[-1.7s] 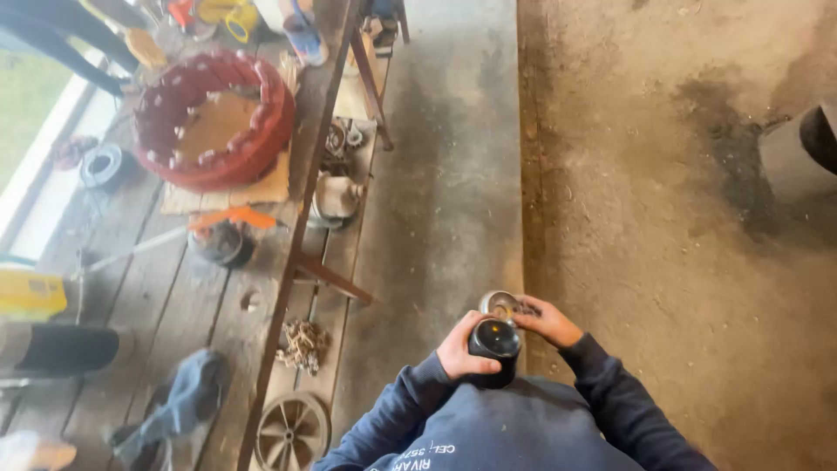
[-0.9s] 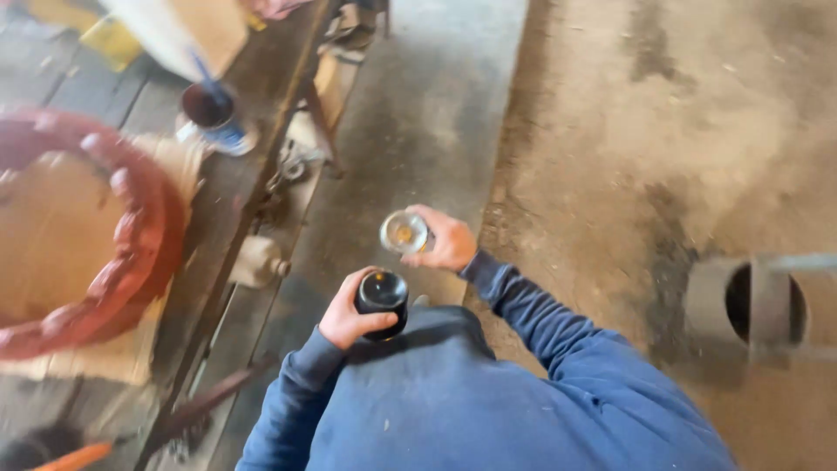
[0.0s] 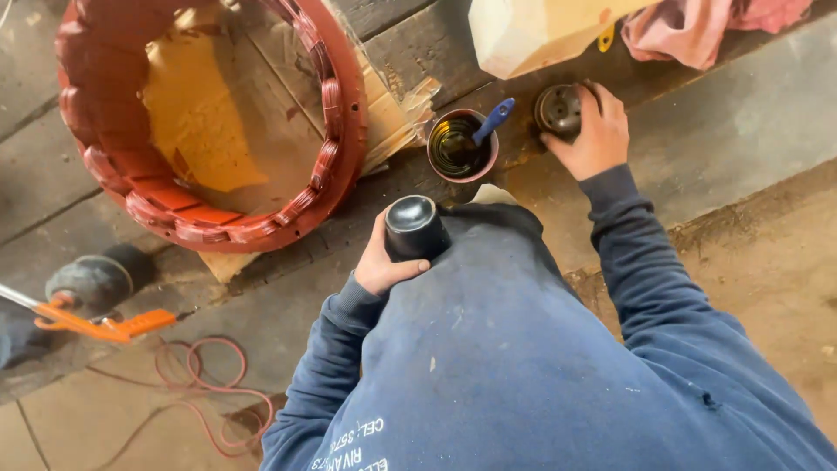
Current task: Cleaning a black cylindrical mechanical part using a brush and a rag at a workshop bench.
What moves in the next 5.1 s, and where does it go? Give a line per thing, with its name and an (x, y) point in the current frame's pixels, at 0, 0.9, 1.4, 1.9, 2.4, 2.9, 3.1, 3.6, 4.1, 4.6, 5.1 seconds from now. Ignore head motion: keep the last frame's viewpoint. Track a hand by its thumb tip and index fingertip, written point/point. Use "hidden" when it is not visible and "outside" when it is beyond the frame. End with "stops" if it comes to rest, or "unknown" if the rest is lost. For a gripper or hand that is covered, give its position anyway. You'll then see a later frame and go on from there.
black cylindrical housing: (415, 229) (402, 186) (457, 149) (472, 148) (483, 158) (488, 154) (494, 155) (460, 168) (441, 156) (451, 155) (463, 153)
blue-handled paintbrush: (488, 126) (479, 120) (566, 122) (549, 108) (541, 122) (565, 131) (543, 98) (531, 118) (528, 124) (552, 115) (539, 130)
left hand: (427, 263)/(401, 201) (429, 221)/(371, 165) (466, 196)/(424, 118) (477, 187)/(455, 120) (490, 189)/(473, 117) (492, 190)/(485, 112) (491, 200)/(493, 117) (469, 202)/(447, 135) (455, 185)/(441, 157) (448, 196)/(449, 167) (463, 196)/(466, 169)
right hand: (547, 134)/(579, 86) (471, 125)/(469, 113) (636, 88)/(629, 89) (622, 70)/(610, 76) (615, 66)/(603, 73) (640, 79)/(626, 83) (616, 61)/(608, 60) (594, 75)/(582, 77) (584, 98)/(579, 90) (603, 83)/(603, 78) (597, 88)/(598, 80)

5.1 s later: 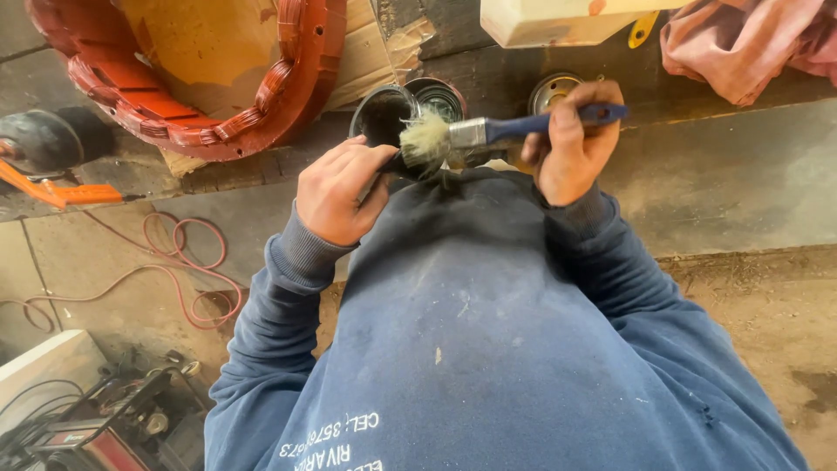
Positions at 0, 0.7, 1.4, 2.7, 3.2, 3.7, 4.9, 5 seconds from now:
black cylindrical housing: (395, 131) (391, 151) (395, 160) (390, 148) (402, 158) (395, 161) (393, 171) (389, 172)
blue-handled paintbrush: (511, 127) (524, 103) (511, 103) (533, 139) (512, 120) (527, 117) (520, 120) (504, 133)
left hand: (385, 178)/(390, 151) (374, 192)/(381, 168) (376, 198)/(384, 175) (377, 192)/(383, 165) (381, 199)/(387, 172) (375, 199)/(378, 173) (372, 210)/(375, 185) (374, 210)/(377, 185)
right hand: (572, 103)/(582, 93) (579, 94)/(587, 89) (564, 69)/(570, 72) (603, 98)/(597, 103) (576, 76)/(574, 86) (590, 78)/(587, 88) (580, 77)/(575, 89) (562, 81)/(558, 91)

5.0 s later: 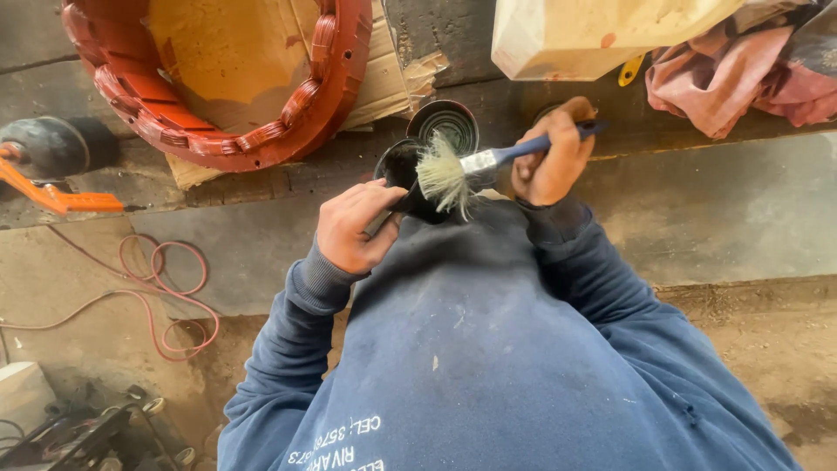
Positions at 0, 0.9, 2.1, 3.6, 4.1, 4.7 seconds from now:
black cylindrical housing: (412, 181) (422, 177) (392, 160) (406, 153) (416, 155) (417, 159)
blue-handled paintbrush: (514, 152) (536, 138) (466, 150) (518, 146) (529, 121) (521, 120)
left hand: (395, 216)/(401, 192) (399, 214)/(408, 192) (369, 206)/(360, 180) (394, 197)/(392, 175) (404, 197)/(399, 173) (404, 203)/(403, 182)
right hand: (568, 106)/(563, 116) (592, 101)/(585, 115) (446, 157)/(462, 148) (556, 126)/(560, 127) (568, 108)/(574, 106) (555, 98)/(556, 100)

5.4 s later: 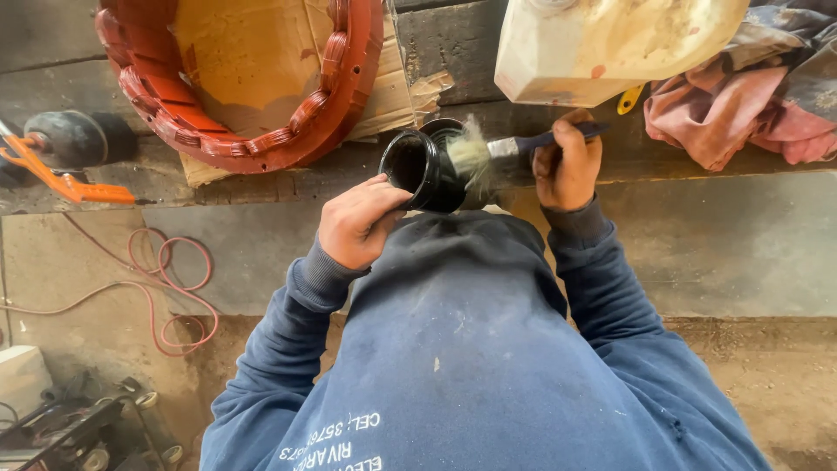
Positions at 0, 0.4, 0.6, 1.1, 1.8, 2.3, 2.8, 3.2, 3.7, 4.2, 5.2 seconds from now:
black cylindrical housing: (424, 171) (436, 177) (427, 176) (435, 177) (424, 179) (427, 179) (412, 172) (421, 167) (406, 175) (405, 184) (415, 223)
blue-handled paintbrush: (530, 143) (534, 143) (527, 163) (532, 141) (522, 184) (536, 162) (526, 211) (534, 176) (498, 147) (469, 160) (512, 164)
open tin can: (447, 139) (447, 139) (447, 139) (447, 139) (447, 139) (447, 139) (447, 139) (447, 139) (447, 139) (442, 146) (493, 147)
left hand: (401, 214)/(408, 195) (406, 215)/(416, 200) (406, 216)/(418, 202) (405, 215)/(418, 200) (405, 216)/(417, 203) (409, 220)/(423, 202) (402, 215)/(420, 195) (406, 211)/(426, 191) (383, 213)/(392, 196) (379, 208)/(380, 188) (387, 205)/(400, 197)
right hand: (562, 125)/(564, 129) (566, 127)/(567, 130) (566, 139)/(565, 146) (567, 123)/(570, 126) (554, 165)/(561, 166) (568, 144)/(580, 151) (552, 210)/(572, 204) (568, 163)/(581, 163) (521, 135)/(534, 129) (460, 174)/(461, 159) (504, 157)/(515, 157)

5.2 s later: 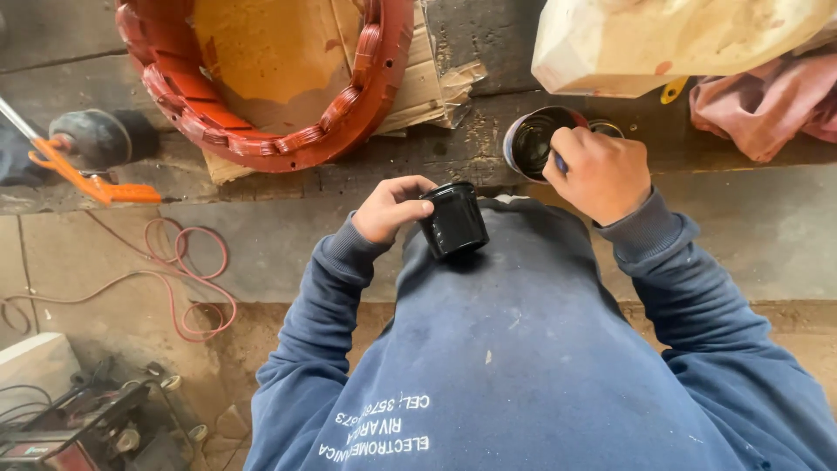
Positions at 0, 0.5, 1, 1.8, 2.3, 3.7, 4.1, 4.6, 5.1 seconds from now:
black cylindrical housing: (452, 220) (503, 188) (541, 162) (546, 180) (544, 178) (541, 152) (539, 164) (543, 165) (535, 164)
blue-handled paintbrush: (558, 160) (600, 145) (658, 166) (647, 143) (657, 152) (652, 158) (670, 156) (684, 168) (673, 151)
left hand: (425, 202)/(437, 193) (480, 217)/(488, 197) (533, 197)/(541, 173) (528, 203)/(535, 180) (516, 198)/(523, 175) (524, 205)/(539, 181) (518, 205)/(526, 182) (519, 196)/(522, 174) (509, 194)/(513, 171)
right hand: (550, 152)/(562, 152) (581, 153)/(602, 139) (685, 163)/(687, 151) (674, 133)/(670, 130) (690, 136)/(682, 134) (680, 147)/(675, 144) (693, 152)/(694, 146) (704, 158)/(710, 152) (711, 133)/(702, 135)

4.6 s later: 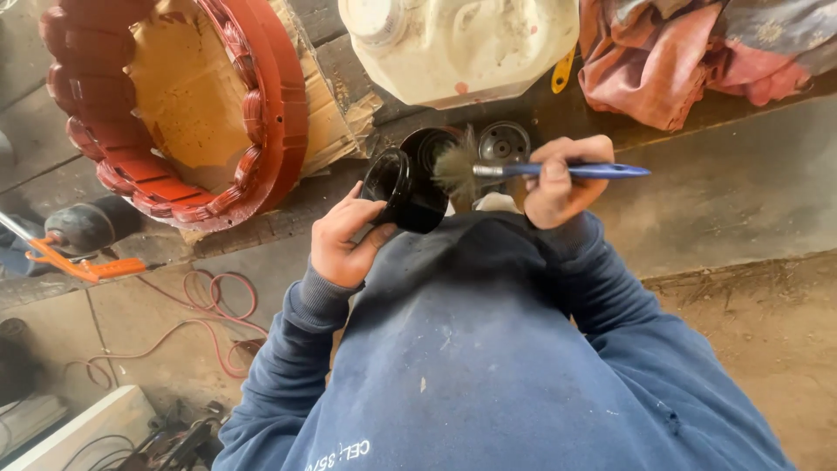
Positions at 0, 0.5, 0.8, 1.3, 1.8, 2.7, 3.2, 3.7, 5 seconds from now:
black cylindrical housing: (405, 191) (401, 191) (414, 199) (410, 197) (412, 204) (389, 214) (365, 210) (410, 198) (411, 208)
blue-handled paintbrush: (534, 170) (527, 153) (514, 135) (533, 155) (529, 172) (438, 179) (522, 147) (538, 147) (502, 147)
left hand: (391, 224)/(385, 204) (384, 223)/(379, 202) (392, 233)/(389, 212) (398, 236)/(397, 215) (400, 248)/(409, 234) (366, 243)/(372, 215) (368, 245)/(359, 225) (403, 243)/(400, 222) (396, 250)/(391, 227)
right hand: (545, 158)/(557, 149) (553, 130)/(551, 132) (537, 113)/(538, 115) (570, 121)/(562, 129) (572, 137)/(561, 142) (432, 192)/(432, 177) (541, 133)/(550, 130) (574, 123)/(563, 132) (528, 124)/(523, 137)

